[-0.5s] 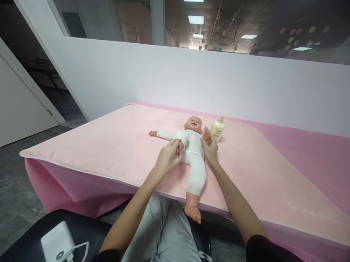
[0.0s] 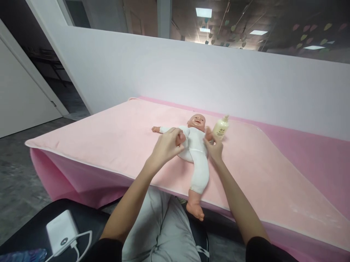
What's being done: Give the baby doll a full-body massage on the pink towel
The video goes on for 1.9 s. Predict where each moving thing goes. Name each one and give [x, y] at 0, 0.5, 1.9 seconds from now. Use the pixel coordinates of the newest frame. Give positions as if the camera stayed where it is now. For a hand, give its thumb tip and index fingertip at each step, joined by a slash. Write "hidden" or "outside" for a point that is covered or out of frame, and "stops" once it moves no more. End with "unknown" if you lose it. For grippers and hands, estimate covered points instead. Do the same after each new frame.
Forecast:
left hand: [179, 147]/[184, 142] [169, 179]/[173, 179] [175, 166]/[177, 162]
right hand: [206, 139]/[210, 133] [228, 139]/[230, 137] [223, 137]/[223, 135]

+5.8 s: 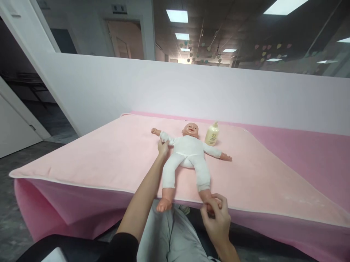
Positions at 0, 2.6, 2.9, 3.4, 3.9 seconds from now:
left hand: [170, 142]/[168, 136] [171, 140]/[170, 139] [174, 139]/[171, 137] [166, 138]/[166, 140] [164, 137]/[165, 138]
right hand: [211, 200]/[208, 200] [210, 204]/[211, 195] [204, 160]/[205, 156] [220, 204]/[218, 200] [211, 157]/[206, 158]

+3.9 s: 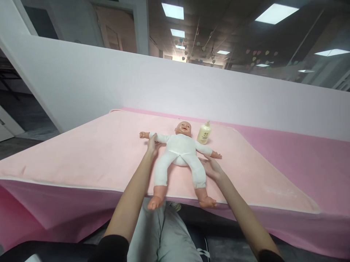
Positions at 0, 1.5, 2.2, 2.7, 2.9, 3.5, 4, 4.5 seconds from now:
left hand: [156, 134]/[158, 135] [145, 133]/[146, 136] [144, 132]/[148, 138] [151, 134]/[150, 136] [157, 137]/[151, 133] [150, 134]/[151, 137] [146, 133]/[151, 140] [155, 134]/[153, 138]
right hand: [202, 155]/[197, 155] [221, 142]/[218, 145] [222, 142]/[219, 147] [219, 142]/[218, 146] [212, 142]/[214, 145] [216, 144]/[214, 146] [225, 144]/[219, 144] [214, 143]/[216, 146]

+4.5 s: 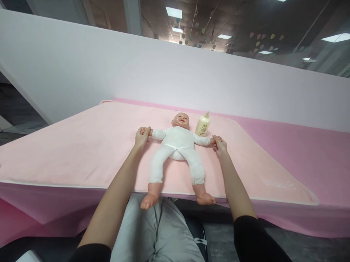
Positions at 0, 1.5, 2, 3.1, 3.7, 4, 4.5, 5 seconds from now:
left hand: [150, 127]/[148, 131] [150, 128]/[147, 132] [142, 125]/[146, 131] [152, 129]/[148, 129] [134, 128]/[142, 128] [131, 128]/[137, 127] [151, 129]/[139, 124] [149, 129]/[141, 125]
right hand: [213, 135]/[215, 138] [212, 135]/[216, 137] [218, 133]/[216, 139] [208, 138]/[214, 135] [222, 137]/[219, 139] [222, 139]/[220, 139] [211, 136]/[214, 136] [212, 136]/[214, 137]

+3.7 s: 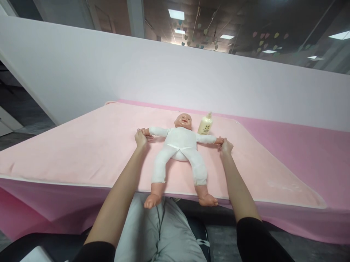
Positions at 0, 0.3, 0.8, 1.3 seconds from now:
left hand: [138, 128]/[145, 129] [135, 128]/[141, 127] [153, 129]/[142, 124] [152, 130]/[144, 125]
right hand: [224, 137]/[221, 139] [225, 139]/[223, 139] [214, 136]/[217, 136] [215, 137]/[216, 138]

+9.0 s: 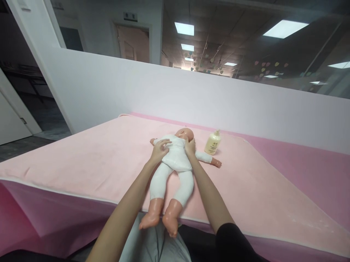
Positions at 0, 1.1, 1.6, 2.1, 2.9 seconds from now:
left hand: [168, 149]/[171, 143] [165, 147]/[167, 145] [178, 152]/[179, 150] [177, 156]/[179, 152] unknown
right hand: [187, 137]/[190, 135] [183, 168]/[186, 161] [183, 165]/[185, 164] [203, 145]/[210, 139] [187, 156]/[187, 157]

